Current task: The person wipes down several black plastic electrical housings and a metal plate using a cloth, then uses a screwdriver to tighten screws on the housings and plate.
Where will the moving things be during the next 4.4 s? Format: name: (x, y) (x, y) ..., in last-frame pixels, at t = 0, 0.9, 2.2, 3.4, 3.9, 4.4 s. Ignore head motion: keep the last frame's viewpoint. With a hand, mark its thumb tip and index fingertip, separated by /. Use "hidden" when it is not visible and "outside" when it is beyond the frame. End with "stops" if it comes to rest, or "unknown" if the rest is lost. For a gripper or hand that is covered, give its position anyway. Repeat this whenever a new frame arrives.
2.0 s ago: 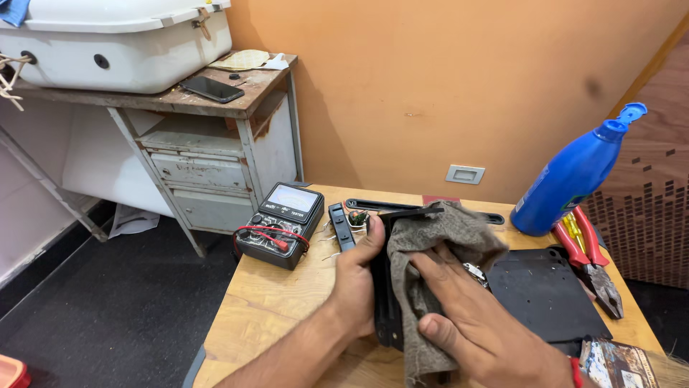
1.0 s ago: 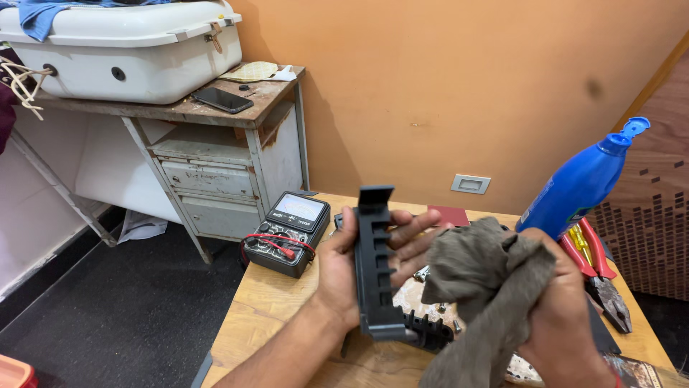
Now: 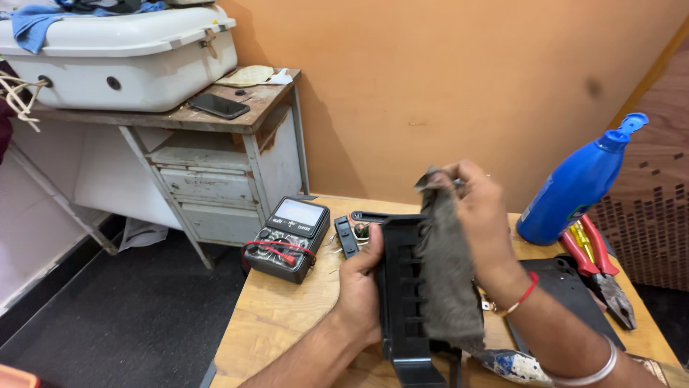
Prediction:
grey-brown cleaning cloth: (447, 267) (395, 258) (408, 260) (406, 286) (470, 234) (517, 230)
black ribbed plastic terminal housing: (402, 296) (373, 270) (390, 292) (389, 308) (452, 318) (385, 256)
left hand: (372, 224)/(423, 236) (343, 213)/(401, 202) (364, 223)/(413, 224) (368, 232)/(416, 226) outside/(470, 336) (354, 189)/(388, 210)
right hand: (428, 172)/(427, 181) (381, 254)/(393, 229) (407, 235)/(397, 208) (396, 254)/(390, 225) (457, 150)/(454, 151) (543, 177)/(531, 166)

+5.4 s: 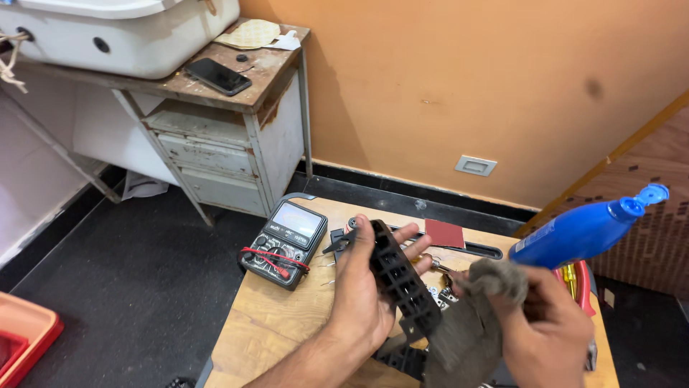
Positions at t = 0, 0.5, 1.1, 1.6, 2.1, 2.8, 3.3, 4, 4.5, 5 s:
grey-brown cleaning cloth: (472, 323) (415, 328) (482, 382) outside outside outside outside outside outside outside
black ribbed plastic terminal housing: (401, 278) (395, 289) (395, 340) (391, 337) (393, 327) (353, 335) (273, 335) (299, 343) (304, 349) (309, 340)
left hand: (354, 221)/(399, 225) (382, 251)/(407, 244) (361, 268)/(389, 274) (390, 272)/(400, 280) (395, 271)/(398, 268) (348, 279)/(353, 285) (286, 290)/(296, 290) (305, 310)/(295, 316) (303, 309)/(295, 336) (308, 310)/(297, 310)
right hand: (495, 286)/(495, 271) (439, 329)/(427, 285) (489, 349)/(505, 317) (462, 381)/(445, 368) (425, 379)/(427, 364) (378, 386)/(387, 362) outside/(365, 362) (364, 376)/(366, 356) outside/(337, 384) (337, 383)/(320, 367)

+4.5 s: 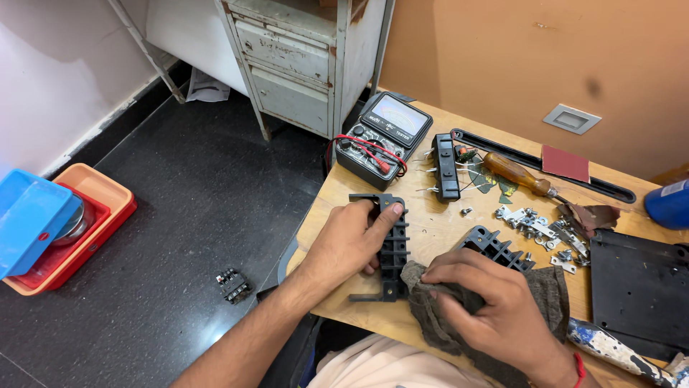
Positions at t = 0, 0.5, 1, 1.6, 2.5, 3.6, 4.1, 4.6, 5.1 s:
grey-brown cleaning cloth: (452, 318) (530, 316) (496, 299) (496, 294) (446, 305) stops
black ribbed plastic terminal housing: (392, 248) (398, 242) (399, 225) (403, 220) (396, 234) (396, 229) (392, 231) (394, 232) (387, 230)
screwdriver with amber-brown handle: (537, 185) (537, 185) (517, 175) (562, 133) (490, 238) (477, 239) (474, 236) (519, 249) (547, 219)
left hand: (399, 208)/(379, 237) (401, 210)/(382, 213) (405, 275)/(405, 253) (407, 268)/(405, 259) (402, 287)/(397, 255) (410, 287)/(389, 248) (406, 287)/(390, 250) (408, 290)/(393, 251) (408, 293)/(386, 257)
right hand: (438, 297)/(431, 280) (429, 280)/(413, 263) (530, 189)/(528, 178) (559, 153)/(561, 131) (538, 227)/(555, 216) (517, 218)/(529, 210) (543, 222)/(549, 216) (482, 261)/(501, 246) (545, 247)/(561, 224)

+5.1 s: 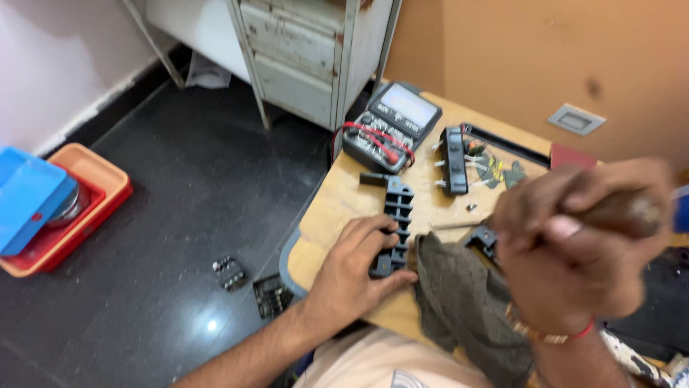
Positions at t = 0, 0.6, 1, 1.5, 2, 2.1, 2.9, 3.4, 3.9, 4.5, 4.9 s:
grey-brown cleaning cloth: (463, 304) (440, 305) (489, 305) (498, 300) (512, 280) (531, 281) (682, 275) (598, 267) outside (675, 303) (576, 272)
black ribbed plastic terminal housing: (396, 224) (390, 231) (412, 227) (415, 230) (520, 245) stops
screwdriver with amber-brown handle: (560, 218) (569, 311) (534, 282) (531, 266) (557, 259) (584, 265) outside outside outside outside (652, 226)
left hand: (412, 289)/(391, 252) (383, 297)/(389, 251) (367, 282)/(394, 253) (390, 293)/(403, 250) (490, 281)/(475, 220) (519, 249)/(500, 218) (527, 240)/(509, 224) (567, 210)/(544, 214) (671, 151)/(672, 240) (680, 250)/(664, 248) (602, 173)/(600, 179)
right hand: (560, 244)/(576, 223) (450, 296)/(447, 265) (507, 284)/(498, 253) (502, 263)/(500, 235) (517, 253)/(526, 232) (533, 259)/(551, 241) outside outside outside outside outside

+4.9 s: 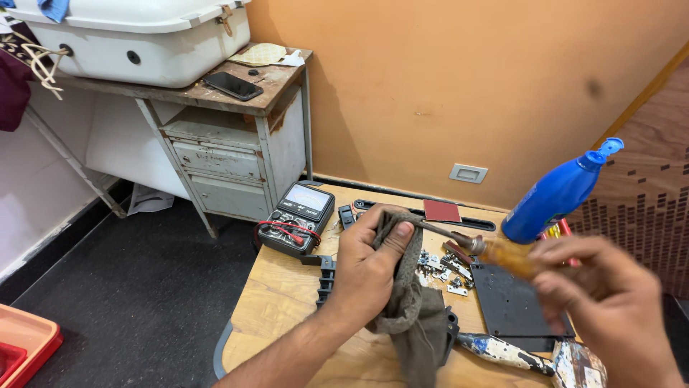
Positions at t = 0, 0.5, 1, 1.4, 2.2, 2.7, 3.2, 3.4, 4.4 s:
grey-brown cleaning cloth: (411, 302) (422, 320) (422, 317) (420, 323) (407, 320) (406, 320) (418, 316) (414, 324) (432, 279)
screwdriver with amber-brown handle: (490, 250) (477, 269) (494, 272) (504, 273) (541, 289) (503, 295) (465, 290) (451, 292) hidden
left hand: (412, 226)/(415, 230) (439, 251)/(434, 260) (436, 288)/(437, 268) (436, 279)/(436, 288) (424, 259)/(448, 278) (426, 255)/(445, 247) (432, 263)/(448, 261) (434, 263)/(448, 257) (447, 267)/(471, 264)
right hand: (543, 282)/(550, 259) (463, 282)/(455, 258) (453, 285)/(450, 246) (465, 275)/(465, 259) (498, 277)/(509, 248) (473, 298)/(483, 298) (451, 305)/(447, 244) (453, 301)/(444, 249) (451, 283)/(457, 280)

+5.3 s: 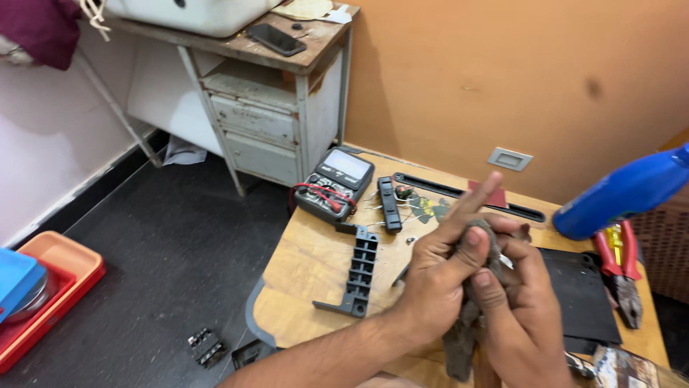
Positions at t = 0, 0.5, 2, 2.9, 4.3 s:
grey-brown cleaning cloth: (472, 302) (463, 303) (459, 325) (451, 341) (385, 298)
left hand: (480, 233)/(511, 225) (439, 247)/(491, 237) (439, 296)/(442, 267) (433, 306)/(443, 290) (359, 325)/(367, 248)
right hand: (480, 275)/(489, 240) (469, 280)/(473, 270) (470, 279)/(448, 304) (450, 298)/(426, 290) (392, 313)/(390, 298)

